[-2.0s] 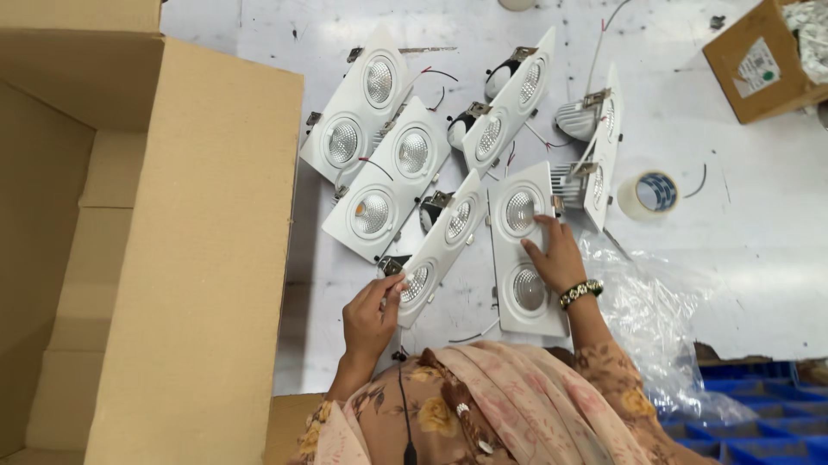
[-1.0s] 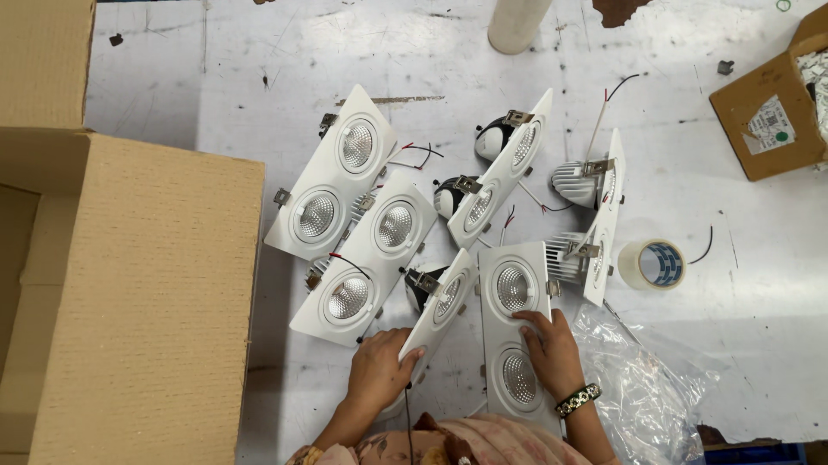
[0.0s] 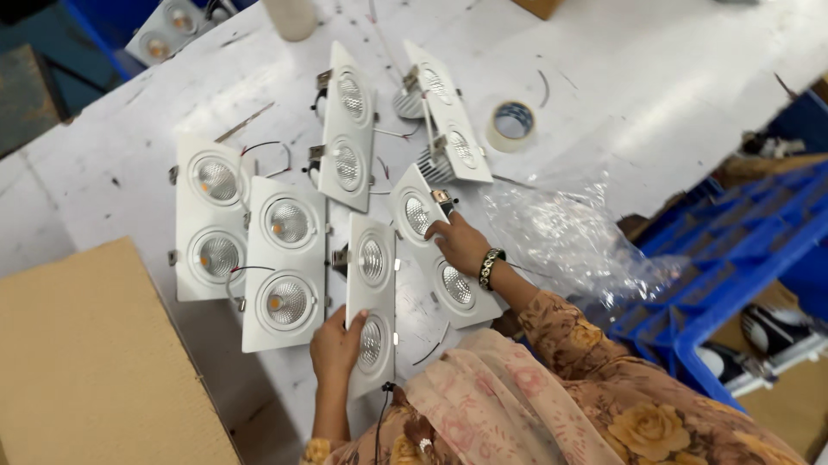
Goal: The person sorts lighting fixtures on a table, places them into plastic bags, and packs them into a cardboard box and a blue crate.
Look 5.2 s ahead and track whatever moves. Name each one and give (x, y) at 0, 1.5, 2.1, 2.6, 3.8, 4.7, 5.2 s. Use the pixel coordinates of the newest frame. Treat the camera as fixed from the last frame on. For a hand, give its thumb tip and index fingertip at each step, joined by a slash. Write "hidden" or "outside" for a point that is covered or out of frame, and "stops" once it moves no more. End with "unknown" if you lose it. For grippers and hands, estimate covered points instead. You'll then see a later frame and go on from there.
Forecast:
white twin-lamp light fixture: (371, 304) (382, 329) (381, 330) (383, 306) (400, 298) stops
white twin-lamp light fixture: (437, 248) (459, 276) (458, 274) (461, 270) (464, 261) stops
white twin-lamp light fixture: (213, 217) (213, 217) (213, 217) (213, 217) (233, 250) (230, 262) (223, 261)
left hand: (366, 309)/(360, 306) (381, 316)/(374, 316) (382, 316)/(374, 312) (367, 282)/(363, 269) (228, 313)/(208, 281) (223, 337)/(196, 304) (219, 338)/(193, 303)
right hand: (437, 242)/(429, 236) (469, 248)/(459, 249) (469, 246)/(461, 246) (467, 245)/(459, 247) (477, 233)/(468, 231) (474, 233)/(466, 233) (468, 244)/(460, 236)

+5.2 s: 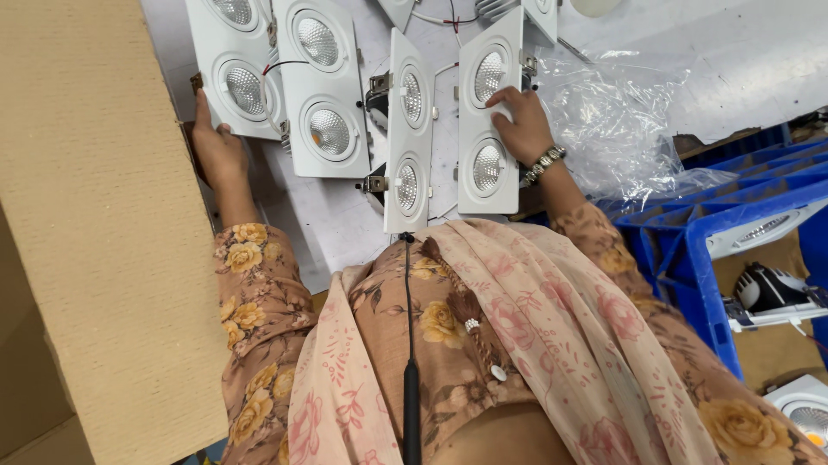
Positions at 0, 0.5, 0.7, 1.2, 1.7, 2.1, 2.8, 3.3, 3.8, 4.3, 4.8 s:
white twin-lamp light fixture: (237, 49) (237, 49) (237, 44) (253, 53) (244, 33) (231, 33) stops
clear plastic bag: (617, 132) (617, 132) (617, 132) (617, 132) (617, 132) (617, 132) (617, 132) (577, 124) (565, 118) (567, 121) (564, 133)
left hand: (219, 133)/(198, 84) (217, 132)/(195, 89) (219, 126)/(196, 85) (240, 122)/(215, 74) (261, 114)/(219, 87) (364, 117)/(363, 96) (594, 206)/(627, 142) (523, 160)/(519, 152) (507, 162)/(512, 162) (531, 143)/(569, 95) (500, 147)/(547, 110)
right hand: (497, 117)/(492, 106) (556, 140)/(567, 110) (563, 132)/(575, 104) (580, 126)/(584, 108) (553, 134)/(547, 135) (549, 185)/(557, 174) (520, 221)/(570, 212) (529, 186)/(531, 171) (507, 147)/(562, 129) (512, 180)/(535, 172) (496, 193)/(506, 193)

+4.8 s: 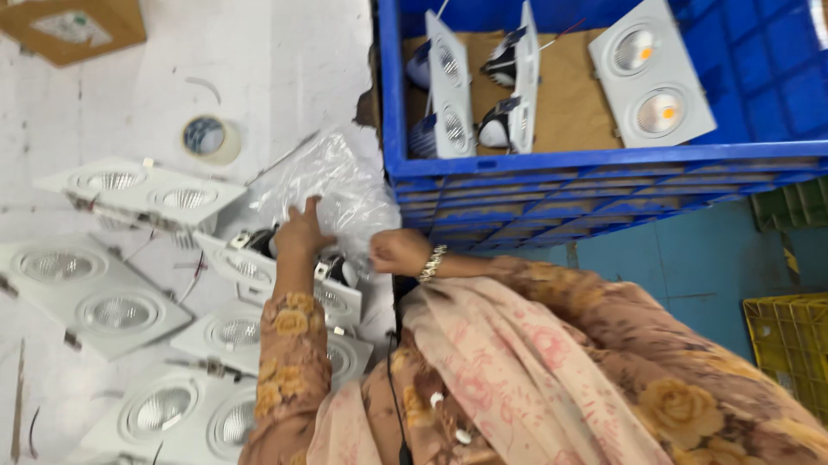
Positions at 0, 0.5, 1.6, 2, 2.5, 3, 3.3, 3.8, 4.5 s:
clear plastic bag: (330, 200) (470, 221) (435, 305) (477, 265) (539, 246) (548, 261) (572, 247) (553, 248) (492, 249)
left hand: (337, 242)/(317, 195) (337, 229)/(311, 184) (373, 318)/(401, 291) (467, 288)/(450, 253) (499, 277)/(498, 236) (510, 301)/(507, 260) (550, 293)/(522, 251) (569, 291)/(533, 243) (515, 253)/(482, 237)
right hand: (372, 262)/(376, 252) (523, 201)/(509, 195) (421, 307)/(412, 286) (492, 249)/(488, 230) (532, 267)/(523, 223) (547, 278)/(519, 234) (566, 255)/(534, 223) (539, 235)/(519, 229) (521, 247)/(511, 226)

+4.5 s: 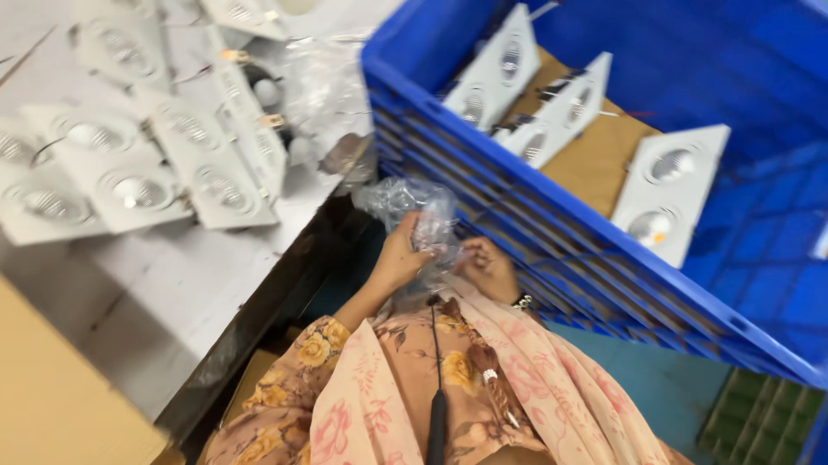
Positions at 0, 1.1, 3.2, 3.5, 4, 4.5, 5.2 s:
clear plastic bag: (414, 220) (431, 225) (451, 251) (449, 242) (479, 251) (483, 266) (475, 292)
left hand: (442, 251)/(428, 219) (459, 256)/(458, 236) (469, 302)/(477, 284) (476, 291)/(482, 274) (479, 265)/(479, 263) (503, 340)/(507, 338) (523, 353)/(521, 354)
right hand: (460, 262)/(466, 239) (583, 361)/(635, 373) outside (521, 339)/(520, 323) (451, 294)/(451, 291) (458, 265)/(464, 238) (464, 303)/(469, 275)

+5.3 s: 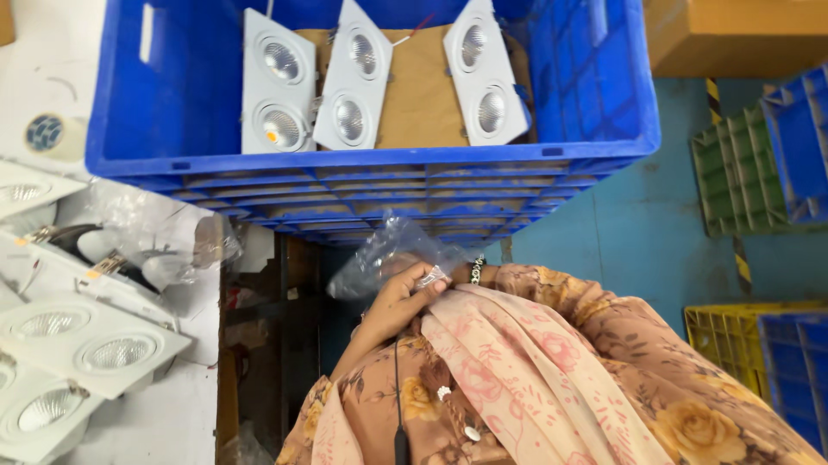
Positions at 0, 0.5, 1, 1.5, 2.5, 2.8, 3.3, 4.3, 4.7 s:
clear plastic bag: (388, 258) (362, 268) (381, 268) (382, 263) (361, 263) (364, 264) (380, 258) (382, 256) (382, 252)
left hand: (443, 285)/(447, 285) (406, 303)/(406, 299) (402, 282)/(406, 279) (402, 289)/(411, 288) (384, 279)/(405, 270) (390, 279)/(412, 269) (409, 303)/(416, 300) (405, 298)/(410, 295) (403, 296)/(409, 293)
right hand: (406, 281)/(394, 256) (382, 292)/(369, 266) (384, 289)/(370, 262) (382, 289)/(369, 261) (381, 291)/(366, 261) (385, 292)/(369, 262) (387, 296)/(370, 265) (396, 292)/(378, 260) (391, 289)/(373, 256)

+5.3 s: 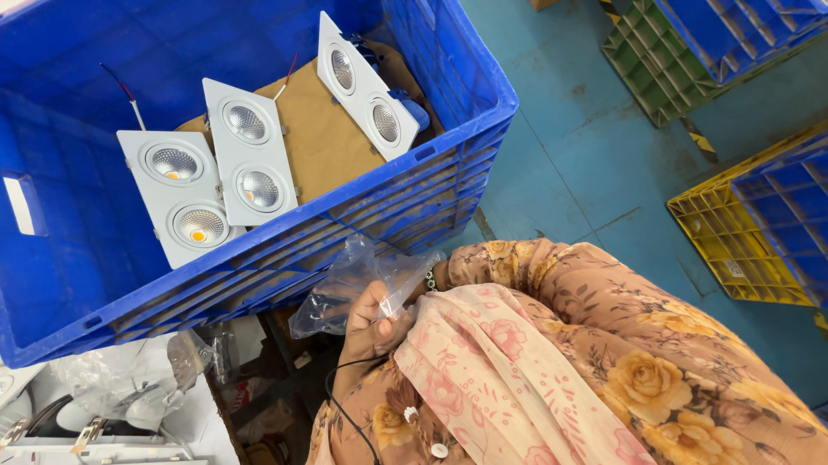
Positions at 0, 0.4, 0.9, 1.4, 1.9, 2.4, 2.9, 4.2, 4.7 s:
clear plastic bag: (356, 284) (364, 284) (380, 300) (330, 345) outside outside outside outside outside
left hand: (384, 320)/(389, 314) (383, 321)/(390, 312) (415, 325)/(414, 312) (415, 333)/(416, 318) (275, 446)/(276, 420) outside outside outside outside
right hand: (387, 312)/(354, 289) (387, 315)/(354, 290) (397, 320)/(357, 300) (367, 372)/(316, 358) (317, 451)/(258, 464) outside outside outside outside

